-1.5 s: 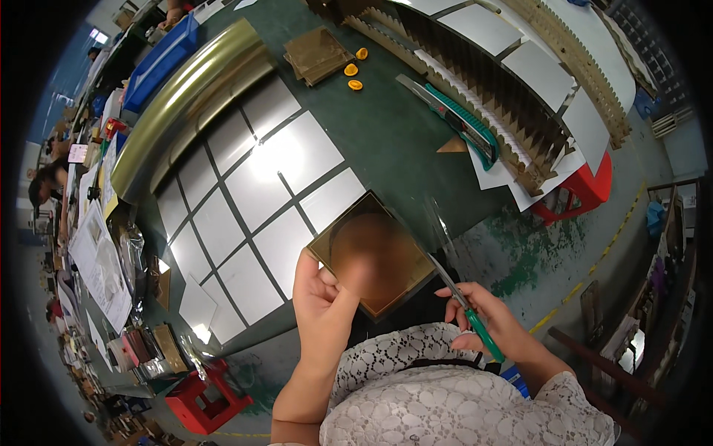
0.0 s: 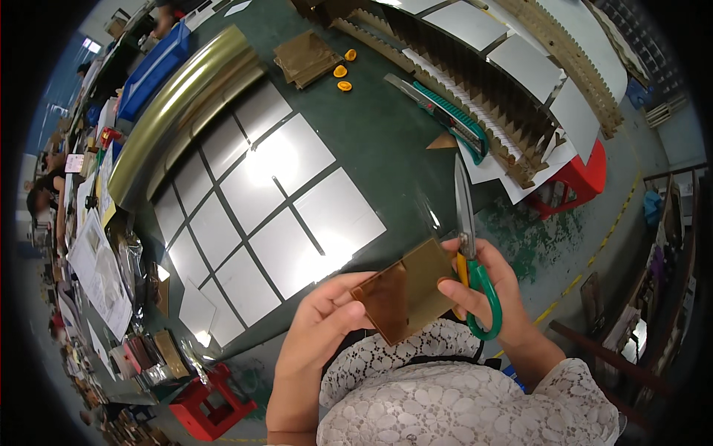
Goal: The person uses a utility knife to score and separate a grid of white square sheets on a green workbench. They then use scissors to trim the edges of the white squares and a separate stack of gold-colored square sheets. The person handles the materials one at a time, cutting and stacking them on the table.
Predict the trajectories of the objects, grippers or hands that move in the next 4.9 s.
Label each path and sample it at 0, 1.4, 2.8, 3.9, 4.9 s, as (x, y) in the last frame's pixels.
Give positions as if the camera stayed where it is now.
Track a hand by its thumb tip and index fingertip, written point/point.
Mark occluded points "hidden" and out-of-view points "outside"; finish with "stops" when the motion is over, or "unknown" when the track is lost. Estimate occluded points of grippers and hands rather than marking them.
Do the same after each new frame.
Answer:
green and yellow handled scissors: (470, 256) (454, 297) (468, 255) (439, 308) (440, 309)
gold mirror sheet with white back: (405, 291) (360, 266) (384, 281) (331, 262) (333, 262)
left hand: (369, 301)/(380, 277) (330, 271)/(333, 274) (367, 314)/(373, 280) (318, 273)/(323, 258) (322, 275)/(326, 260)
right hand: (442, 288)/(445, 245) (441, 352)/(434, 288) (430, 293)/(440, 251) (424, 360)/(417, 303) (423, 356)/(416, 301)

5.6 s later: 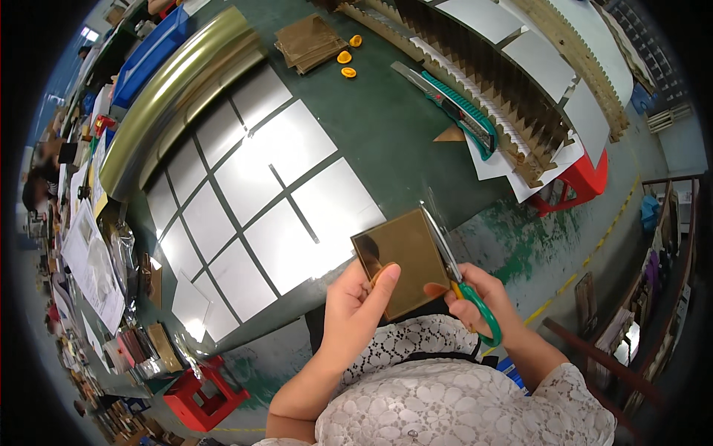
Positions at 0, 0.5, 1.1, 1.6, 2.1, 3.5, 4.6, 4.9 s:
green and yellow handled scissors: (457, 279) (467, 278) (450, 303) (453, 301) (454, 302) (449, 272) (462, 272) (443, 291)
gold mirror sheet with white back: (402, 262) (369, 290) (337, 262) (351, 272) (358, 272) (153, 345) (163, 347) (163, 347)
left hand: (392, 270)/(396, 260) (357, 311)/(345, 290) (295, 266)/(316, 252) (314, 267)/(334, 263) (324, 269)/(341, 258) (147, 350)/(148, 348) (416, 388)/(420, 376) (414, 386)/(418, 375)
right hand: (441, 312)/(440, 279) (475, 305)/(445, 287) (435, 351)/(428, 297) (436, 352)/(431, 293) (437, 353)/(433, 292) (472, 277)/(434, 274) (467, 275)/(446, 266) (462, 301)/(429, 279)

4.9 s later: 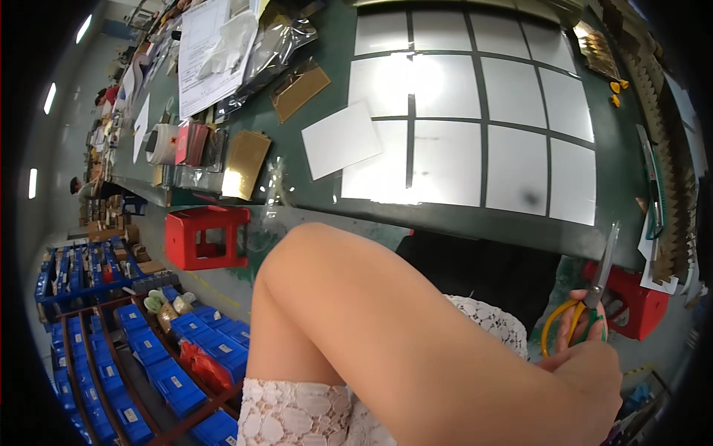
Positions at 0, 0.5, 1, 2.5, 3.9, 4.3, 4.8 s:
green and yellow handled scissors: (590, 301) (589, 288) (586, 279) (609, 292) (575, 316) stops
gold mirror sheet with white back: (341, 139) (341, 139) (341, 137) (559, 254) (573, 220) stops
left hand: (539, 366)/(546, 358) (382, 203)/(387, 196) (323, 190)/(324, 182) (552, 243)/(560, 229) (575, 232)/(565, 187) (575, 236)/(568, 194) (574, 237)/(567, 194)
right hand: (611, 314)/(575, 286) (603, 310)/(571, 280) (599, 305)/(566, 270) (580, 317)/(599, 272) (545, 349)/(567, 293) (550, 346)/(567, 295) (551, 345)/(568, 297)

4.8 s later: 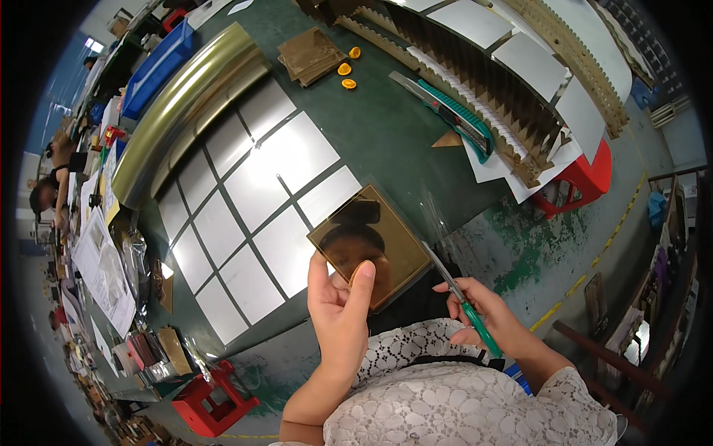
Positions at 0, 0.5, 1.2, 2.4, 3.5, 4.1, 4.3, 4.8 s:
green and yellow handled scissors: (460, 298) (463, 286) (470, 277) (460, 304) (460, 266) (474, 280) (488, 269) (464, 296)
gold mirror sheet with white back: (369, 248) (390, 245) (380, 289) (373, 271) (410, 297) (403, 320) (409, 304) (356, 270)
left hand: (367, 266)/(342, 232) (385, 260)/(367, 232) (363, 306)/(351, 294) (352, 278)/(343, 260) (394, 291)/(392, 276) (375, 307)/(368, 248) (347, 315)/(348, 249) (335, 286)/(340, 261)
right hand: (443, 346)/(440, 289) (446, 325)/(448, 287) (476, 298)/(448, 280) (442, 353)/(440, 292) (457, 287)/(447, 277) (449, 318)/(448, 281) (458, 306)/(462, 268) (455, 344)/(443, 287)

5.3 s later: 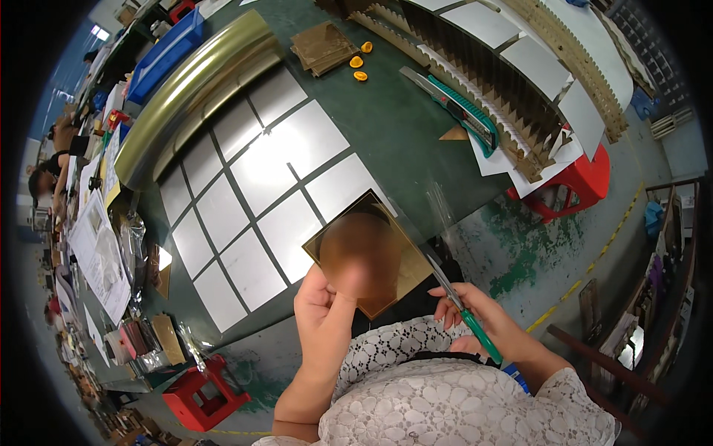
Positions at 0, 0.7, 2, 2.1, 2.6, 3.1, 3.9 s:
green and yellow handled scissors: (457, 302) (463, 299) (484, 273) (482, 270) (468, 288) (454, 300) (455, 295)
gold mirror sheet with white back: (369, 253) (379, 252) (389, 286) (388, 293) (346, 272) (350, 257) (365, 260)
left hand: (355, 268)/(354, 249) (368, 259)/(368, 242) (372, 283)/(368, 267) (377, 291)/(374, 272) (331, 269)/(334, 270) (325, 261)/(328, 238) (346, 266)/(349, 244)
right hand: (447, 356)/(435, 290) (444, 342)/(442, 294) (473, 309)/(459, 271) (470, 305)/(457, 268) (466, 332)/(446, 286) (445, 349)/(433, 292) (438, 340)/(432, 286)

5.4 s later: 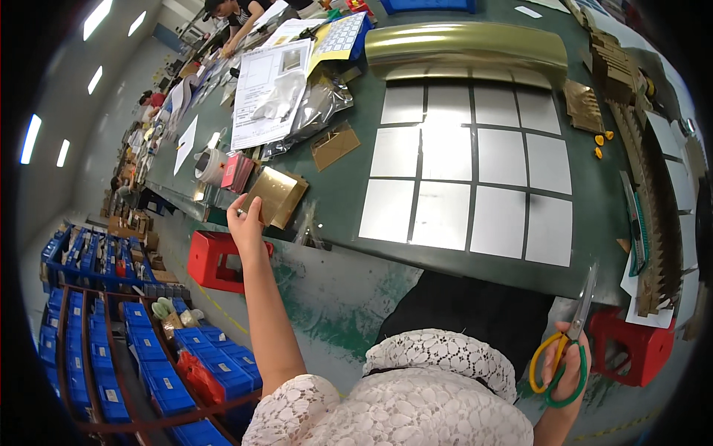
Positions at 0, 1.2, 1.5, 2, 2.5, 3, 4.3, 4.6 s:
green and yellow handled scissors: (574, 333) (593, 329) (625, 338) (607, 316) (616, 301) (618, 320) (615, 325) (620, 326)
gold mirror sheet with white back: (276, 197) (288, 196) stops
clear film offcut strips: (595, 288) (595, 288) (595, 288) (595, 288) (595, 288) hidden hidden (575, 312)
left hand: (256, 199)/(244, 195) (333, 176)/(325, 139) (430, 200)/(445, 168) (397, 199)/(400, 173) (504, 292)/(533, 276) (567, 313)/(592, 303) (577, 312)/(598, 306) (595, 301)/(604, 283)
right hand: (580, 345)/(559, 324) (571, 344)/(590, 317) (609, 341)/(623, 317) (593, 330)/(615, 305) (604, 316)/(626, 292) (602, 336)/(627, 312) (598, 339)/(623, 316) (602, 341)/(625, 319)

